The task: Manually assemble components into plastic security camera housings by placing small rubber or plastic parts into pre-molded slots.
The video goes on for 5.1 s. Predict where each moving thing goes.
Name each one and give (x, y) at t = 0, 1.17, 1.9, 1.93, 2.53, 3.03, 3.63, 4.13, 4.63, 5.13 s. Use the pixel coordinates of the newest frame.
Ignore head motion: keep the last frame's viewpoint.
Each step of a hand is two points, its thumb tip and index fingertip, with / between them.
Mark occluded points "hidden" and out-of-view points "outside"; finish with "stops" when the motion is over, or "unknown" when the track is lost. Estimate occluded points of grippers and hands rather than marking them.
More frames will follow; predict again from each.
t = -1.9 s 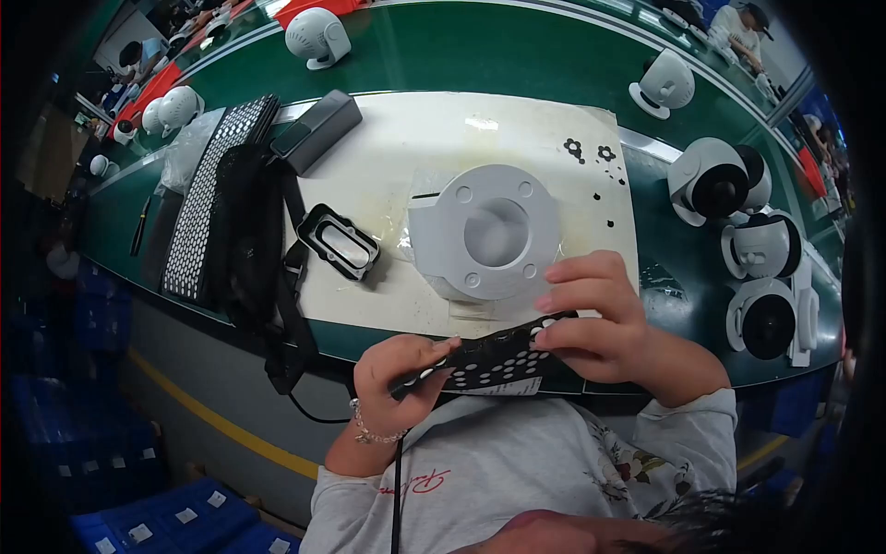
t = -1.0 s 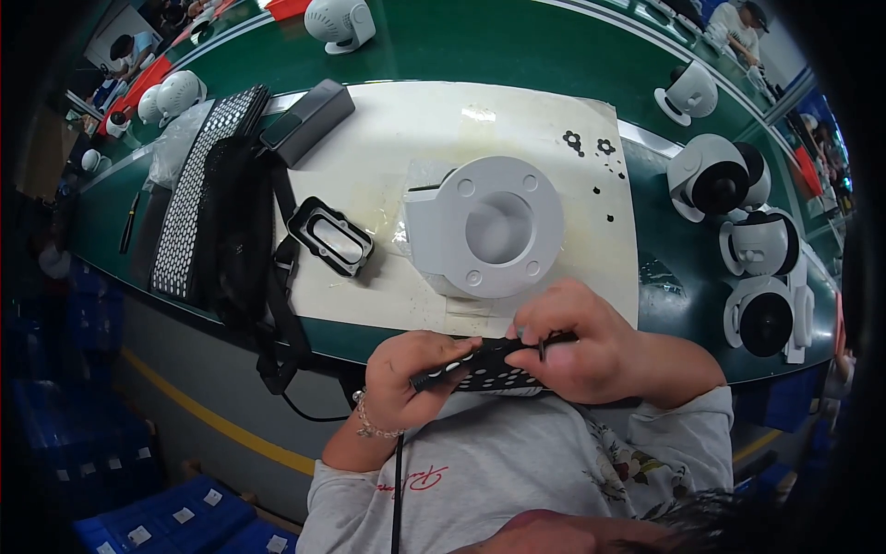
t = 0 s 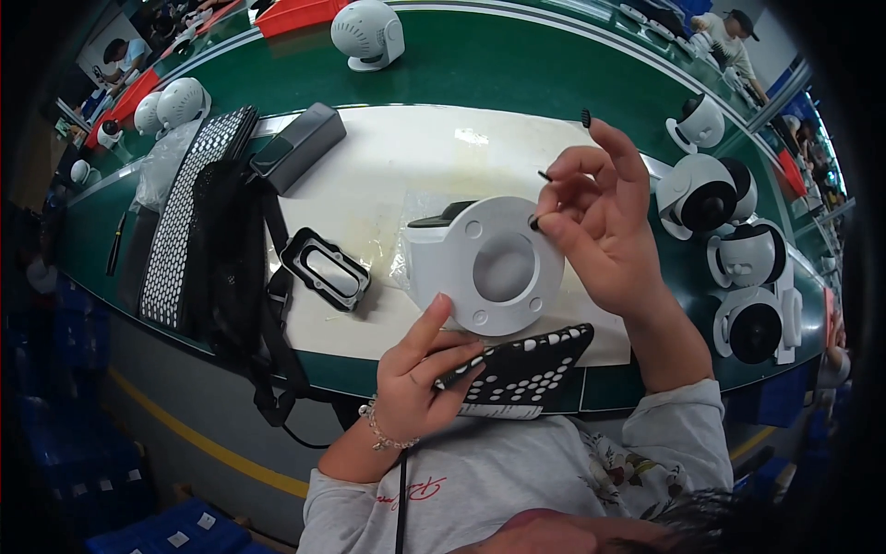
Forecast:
black sheet of adhesive rubber pads: (519, 368) (505, 374) (501, 378) (497, 378) (511, 370) (517, 371) (516, 376) (512, 380) (510, 380) (486, 378)
white security camera: (487, 265) (475, 267) (482, 270) (480, 270) (487, 271) (493, 267) (647, 86) (733, 143) stops
white security camera: (367, 33) (367, 33) (367, 33) (367, 33) (367, 33) (367, 33) (367, 33) (539, 30) (518, 113) (494, 250)
small black rubber pad: (544, 176) (479, 226) (479, 226) (479, 226) (479, 226) (474, 231) hidden hidden hidden hidden
small black rubber pad: (586, 118) (501, 305) (482, 313) (482, 313) (482, 313) (480, 316) hidden hidden hidden hidden
left hand: (469, 362)/(472, 343) (468, 357)/(478, 337) (467, 357)/(474, 340) (467, 357)/(473, 340) (470, 354)/(467, 338) (470, 356)/(471, 342) (470, 374)/(468, 355) (468, 376)/(470, 357) (459, 366)/(456, 357) (446, 360)/(438, 358)
right hand: (549, 224)/(589, 118) (509, 309)/(517, 294) (519, 351)/(518, 327) (519, 352)/(517, 330) (546, 312)/(548, 298) (549, 293)/(534, 255) (621, 122)/(619, 119) (497, 76)/(516, 56) (590, 79)/(571, 94) (560, 337)/(552, 310)

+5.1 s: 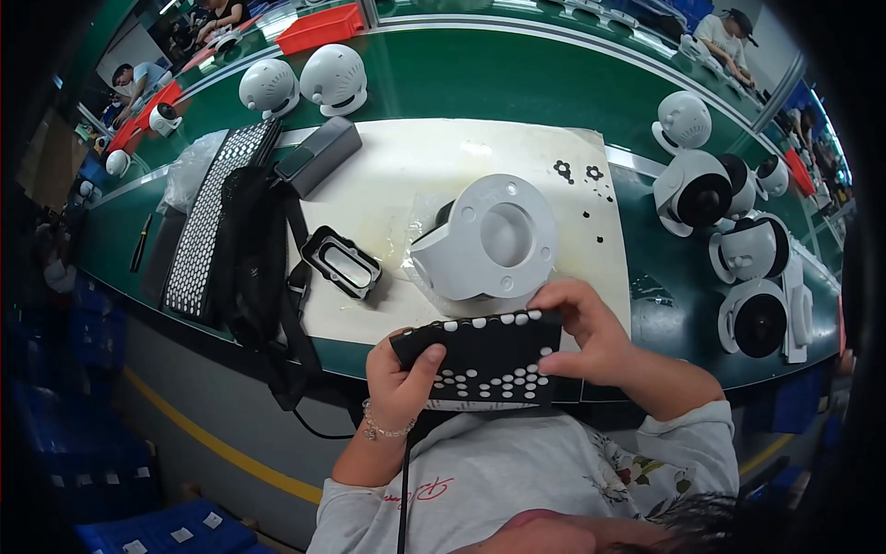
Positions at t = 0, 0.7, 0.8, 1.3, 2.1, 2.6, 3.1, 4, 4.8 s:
black sheet of adhesive rubber pads: (485, 360) (488, 353) (487, 355) (490, 360) (521, 350) (520, 351) (514, 357) (517, 352) (524, 350)
white security camera: (487, 238) (487, 238) (487, 238) (487, 238) (481, 240) (470, 244) (478, 247) (486, 241) (497, 223)
left hand: (448, 344)/(441, 343) (449, 352)/(437, 355) (449, 354)/(437, 356) (461, 357)/(446, 360) (470, 355)/(473, 334) (474, 358)/(477, 335) (473, 356)/(479, 332) (479, 341)/(470, 338) (477, 346)/(472, 331)
right hand: (554, 321)/(545, 295) (559, 317)/(570, 304) (551, 324)/(563, 318) (534, 330)/(535, 309) (536, 228)/(535, 192) (489, 239)/(471, 157) (520, 301)/(528, 292) (547, 299)/(550, 290) (558, 242)/(538, 224)

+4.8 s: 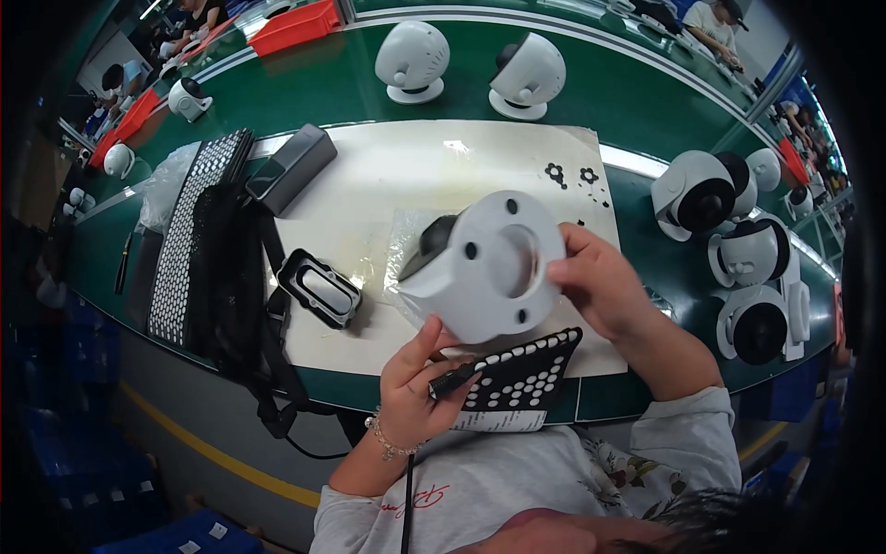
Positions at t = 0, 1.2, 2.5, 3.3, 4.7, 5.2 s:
black sheet of adhesive rubber pads: (515, 377) (512, 385) (480, 394) (485, 404) (514, 383) (523, 380)
white security camera: (483, 269) (753, 155) stops
white security camera: (527, 75) (581, 68) (456, 282) (456, 282) (453, 281) (461, 283)
left hand: (466, 372)/(461, 359) (468, 382)/(463, 366) (460, 387)/(465, 369) (464, 394)/(473, 370) (467, 378)/(472, 355) (478, 368)/(467, 355)
right hand: (552, 267)/(529, 243) (543, 103)/(546, 80) (498, 404)/(503, 404) (501, 404)/(497, 423) (489, 286)/(450, 262) (469, 266)/(450, 225)

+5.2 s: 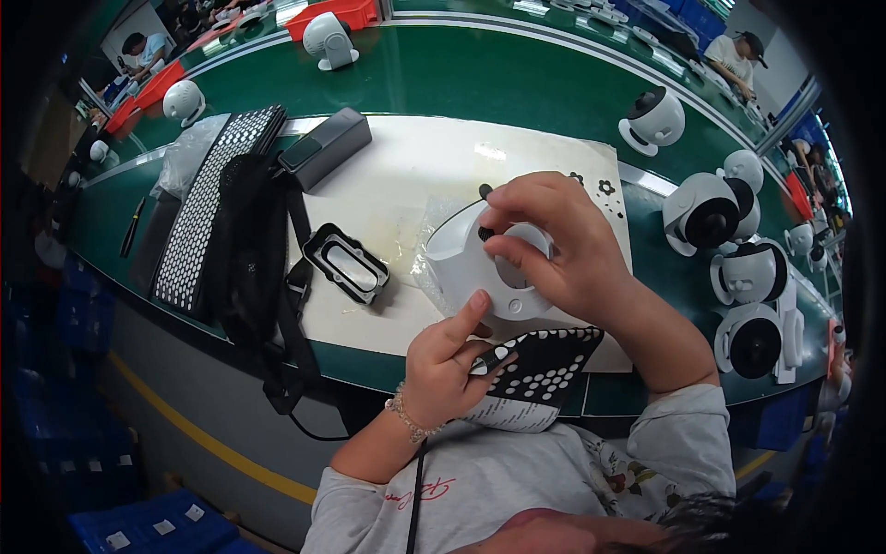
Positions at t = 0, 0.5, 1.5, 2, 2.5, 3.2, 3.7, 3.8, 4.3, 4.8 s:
black sheet of adhesive rubber pads: (537, 368) (528, 376) (506, 364) (531, 371) (508, 382) (518, 373) (517, 372) (517, 372) (527, 366) (526, 363)
white security camera: (496, 263) (490, 270) (478, 255) (498, 255) stops
white security camera: (653, 119) (669, 125) (705, 209) stops
left hand: (495, 355)/(486, 341) (479, 367)/(482, 347) (464, 349)/(463, 335) (488, 351)/(482, 337) (488, 358)/(480, 343) (493, 356)/(478, 341) (494, 354)/(481, 338) (492, 353)/(481, 337) stops
right hand: (504, 249)/(496, 206) (608, 138)/(632, 123) (665, 261)/(683, 230) (555, 339)/(575, 310) (522, 363)/(524, 357) (535, 308)/(558, 246) (526, 310)/(528, 238) (526, 308)/(526, 242) (559, 293)/(567, 276) (564, 297)/(571, 276)

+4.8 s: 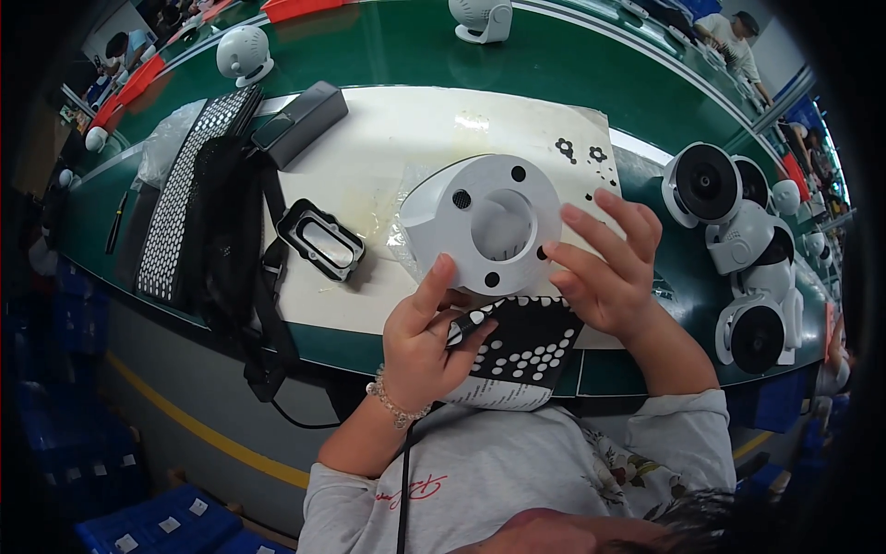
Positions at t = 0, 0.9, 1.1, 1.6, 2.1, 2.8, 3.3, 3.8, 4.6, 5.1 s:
black sheet of adhesive rubber pads: (518, 342) (525, 345) (526, 344) (527, 345) (519, 362) (495, 352) (497, 358) (499, 369) (484, 347) (484, 350)
white security camera: (485, 224) (469, 225) (468, 227) (468, 228) (486, 178) (628, 51) stops
white security camera: (479, 15) (479, 15) (479, 15) (479, 15) (479, 15) (587, 34) (625, 61) (479, 216) (490, 218) (490, 218)
left hand: (479, 325)/(465, 310) (486, 328)/(473, 311) (486, 328)/(473, 311) (490, 331)/(476, 314) (477, 349)/(454, 336) (451, 359)/(439, 342) (457, 354)/(451, 339) (451, 357)/(448, 337) (453, 346)/(433, 341) (453, 345)/(437, 344)
right hand: (557, 269)/(564, 246) (504, 182)/(490, 163) (503, 197)/(490, 171) (489, 230)/(476, 204) (520, 136)/(510, 116) (542, 63)/(548, 63) (616, 58)/(624, 57) (564, 166)/(534, 185) (544, 322)/(545, 301) (550, 328)/(557, 325)

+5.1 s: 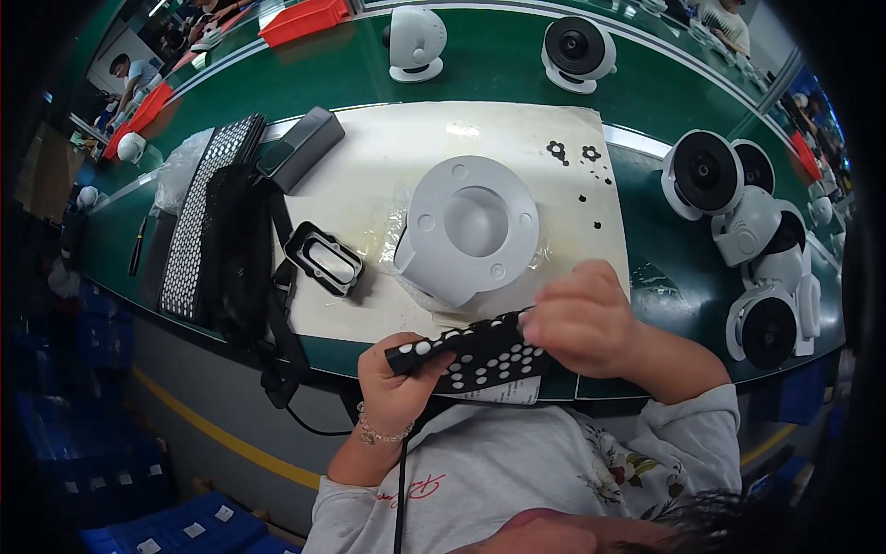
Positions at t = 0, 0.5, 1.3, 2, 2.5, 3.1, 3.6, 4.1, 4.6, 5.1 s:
black sheet of adhesive rubber pads: (475, 355) (508, 362) (525, 340) (520, 348) (515, 350) (515, 351) (511, 349) (524, 341) (525, 354) (522, 352)
white security camera: (469, 229) (469, 229) (459, 236) (450, 247) (463, 246) (468, 245) (472, 240) (467, 238) (488, 120) (546, 49)
left hand: (449, 351)/(434, 349) (467, 364)/(461, 349) (471, 356)/(484, 330) (479, 361)/(487, 336) (477, 353)/(484, 333) (481, 350)/(478, 338) (482, 346)/(477, 324) (482, 342)/(467, 289) (471, 361)/(472, 339) (476, 358)/(475, 341)
right hand: (537, 332)/(537, 330) (542, 268)/(575, 184) (506, 204)/(477, 167) (469, 249)/(444, 182) (488, 265)/(465, 242) (519, 312)/(517, 277) (538, 335)/(533, 323) (545, 256)/(539, 232) (529, 104)/(515, 91) (560, 95)/(563, 100)

